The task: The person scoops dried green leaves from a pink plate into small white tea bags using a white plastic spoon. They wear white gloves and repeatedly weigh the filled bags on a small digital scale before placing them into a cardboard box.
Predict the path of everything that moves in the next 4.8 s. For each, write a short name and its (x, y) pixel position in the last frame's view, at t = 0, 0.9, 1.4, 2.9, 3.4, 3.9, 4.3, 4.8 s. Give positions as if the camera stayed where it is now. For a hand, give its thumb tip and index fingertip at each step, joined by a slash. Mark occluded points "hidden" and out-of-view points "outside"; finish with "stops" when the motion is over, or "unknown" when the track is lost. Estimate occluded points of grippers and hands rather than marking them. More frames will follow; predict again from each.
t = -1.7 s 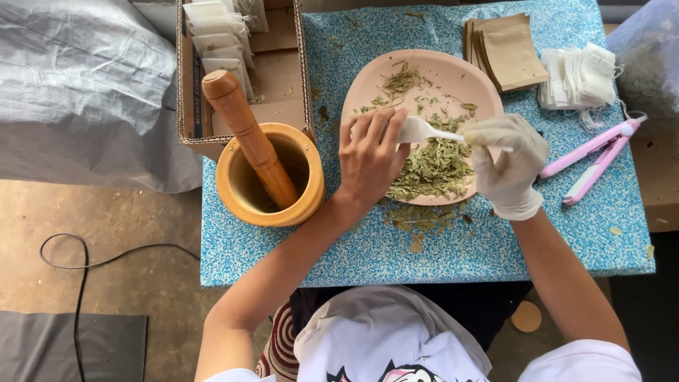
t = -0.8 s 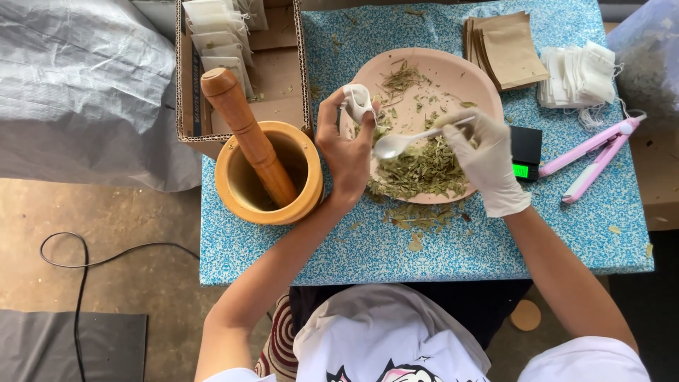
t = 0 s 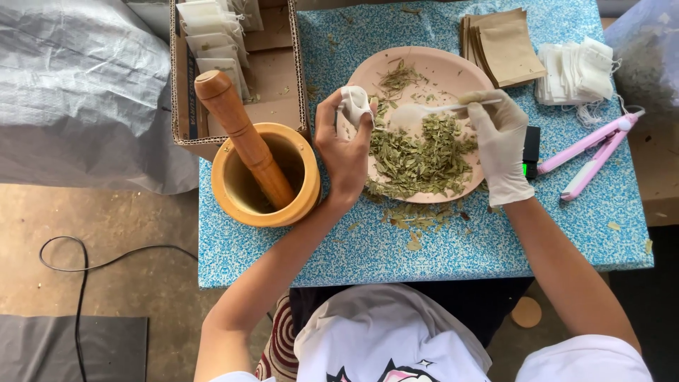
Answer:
white plastic spoon: (435, 109) (427, 129) (472, 100) (501, 108) (479, 100) (434, 125) stops
small white tea bag: (355, 105) (371, 113) (390, 121) (385, 117) (384, 116) (380, 114) stops
left hand: (371, 111)/(350, 88) (384, 123)/(365, 93) (401, 135)/(390, 99) (399, 125)/(379, 94) (398, 129)/(380, 94) (395, 125)/(374, 93) stops
right hand: (470, 104)/(459, 100) (453, 118)/(447, 115) (514, 92)/(506, 91) (532, 101)/(520, 101) (511, 94)/(496, 93) (463, 112)/(452, 112) (470, 109)/(458, 110) (462, 112)/(452, 111)

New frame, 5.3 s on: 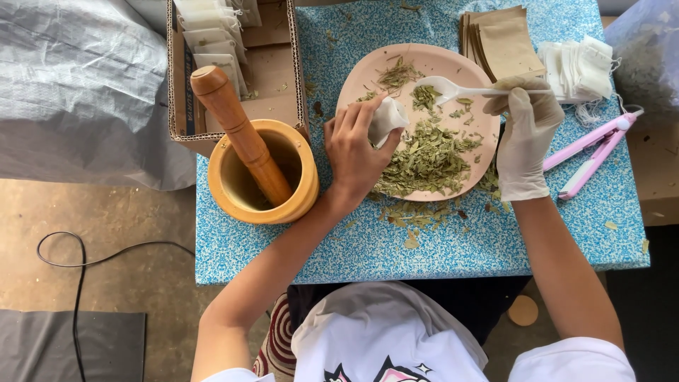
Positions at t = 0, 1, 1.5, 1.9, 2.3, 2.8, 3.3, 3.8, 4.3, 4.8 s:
white plastic spoon: (468, 91) (444, 109) (414, 128) (395, 126) stops
small white tea bag: (387, 119) (385, 120) (381, 113) (425, 136) (484, 97) (484, 89) (484, 92) (489, 93) (521, 109) (536, 135)
left hand: (401, 128)/(383, 97) (399, 131)/(382, 98) (389, 116)/(397, 88) (417, 131)/(443, 94) (485, 96)/(496, 65) (491, 76)/(506, 53) (487, 79)/(500, 68) (486, 78)/(495, 65) (519, 115)/(512, 108) (535, 126)/(543, 101)
right hand: (514, 89)/(505, 86) (474, 115)/(464, 116) (423, 143)/(422, 121) (443, 131)/(436, 117) (482, 99)/(492, 90) (505, 85)/(500, 94) (490, 88)/(498, 88) (487, 91)/(498, 84) (539, 105)/(557, 88) (558, 139)/(577, 118)

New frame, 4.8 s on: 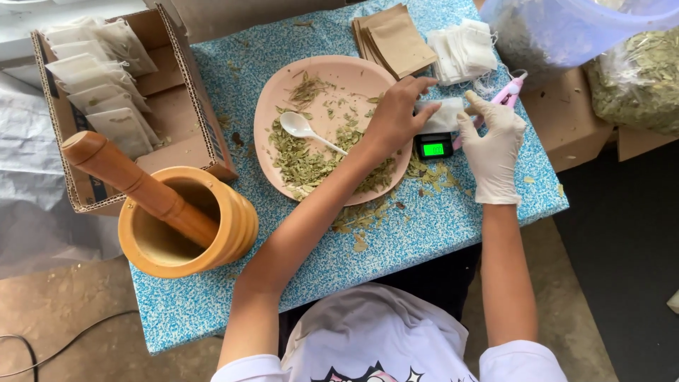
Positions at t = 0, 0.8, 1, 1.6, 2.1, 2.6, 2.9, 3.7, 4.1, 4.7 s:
white plastic spoon: (317, 138) (317, 138) (317, 138) (317, 138) (329, 120) (361, 78) (362, 93) (349, 115) stops
small white tea bag: (442, 115) (439, 116) (439, 116) (416, 107) (294, 118) (296, 119) (301, 118) (307, 119) stops
left hand: (437, 107)/(438, 83) (423, 92)/(428, 77) (423, 92)/(428, 78) (408, 108)/(410, 91) (280, 124)/(289, 119) (289, 127)/(290, 120) (297, 129)/(292, 117) (289, 128)/(284, 110) stops
right hand: (460, 114)/(469, 91) (470, 110)/(473, 101) (470, 112)/(471, 104) (438, 105)/(442, 101) (327, 152)/(338, 135) (379, 80)/(371, 80) (376, 91)/(370, 93) (359, 108)/(352, 113) stops

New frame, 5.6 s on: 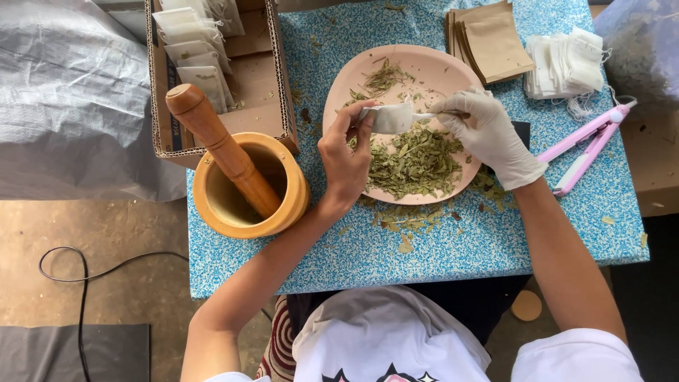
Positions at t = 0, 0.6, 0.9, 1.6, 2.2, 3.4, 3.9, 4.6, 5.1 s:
white plastic spoon: (423, 116) (426, 111) (427, 109) (427, 111) (423, 114) (436, 99) (397, 119) stops
small white tea bag: (386, 118) (385, 116) (387, 114) (389, 115) (388, 116) (377, 104) (423, 122) stops
left hand: (367, 116)/(370, 103) (367, 115)/(371, 103) (366, 116)/(370, 102) (367, 115)/(369, 102) (365, 114)/(368, 102) (354, 112)/(354, 100) (409, 140)/(405, 138) (404, 136)/(412, 132) (404, 136)/(408, 132)
right hand: (439, 113)/(435, 113) (442, 109)/(438, 108) (444, 108)/(442, 107) (443, 108)/(442, 108) (438, 110)/(437, 112) (457, 98)/(454, 95) (427, 121)/(433, 119) (431, 115)/(437, 113) (433, 115)/(439, 116)

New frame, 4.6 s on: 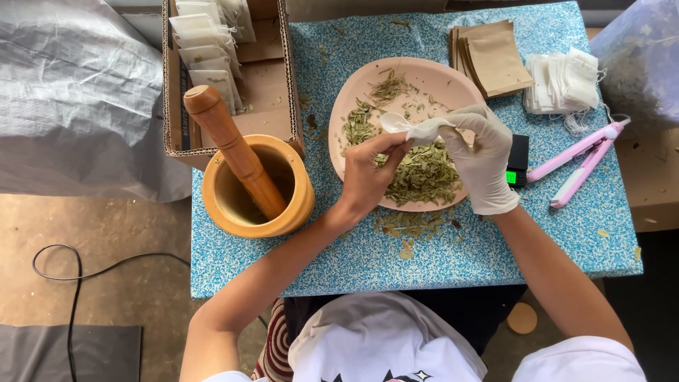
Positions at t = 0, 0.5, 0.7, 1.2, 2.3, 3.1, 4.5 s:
small white tea bag: (428, 131) (427, 131) (427, 132) (427, 135) (422, 140) (429, 148) (485, 121)
left hand: (409, 144)/(417, 140) (409, 144)/(413, 140) (407, 143)/(411, 140) (409, 146)/(414, 140) (408, 144)/(412, 143) (410, 146)/(412, 143) (470, 133)/(458, 133)
right hand: (436, 124)/(441, 123) (437, 125)/(443, 126) (433, 128)/(440, 111) (437, 121)/(438, 124) (422, 131)/(429, 132) (424, 140)/(433, 138) (499, 114)/(519, 93)

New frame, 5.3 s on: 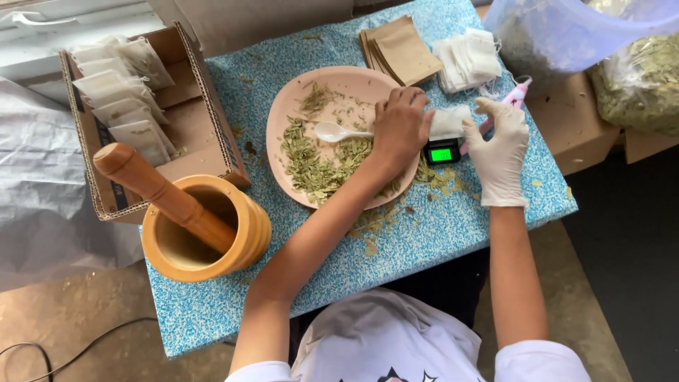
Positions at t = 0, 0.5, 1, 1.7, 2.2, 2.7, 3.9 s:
small white tea bag: (449, 122) (449, 122) (449, 122) (446, 124) (441, 100) (395, 74) (138, 151)
left hand: (432, 113)/(428, 107) (419, 105)/(427, 98) (420, 104)/(428, 98) (414, 108)/(428, 93) (429, 103)/(428, 95) (389, 87)/(376, 91) (142, 179)/(150, 183)
right hand: (466, 120)/(478, 101) (476, 112)/(482, 105) (482, 111)/(479, 113) (459, 115)/(470, 131) (459, 85)/(460, 84) (391, 73)/(400, 74) (144, 131)/(131, 123)

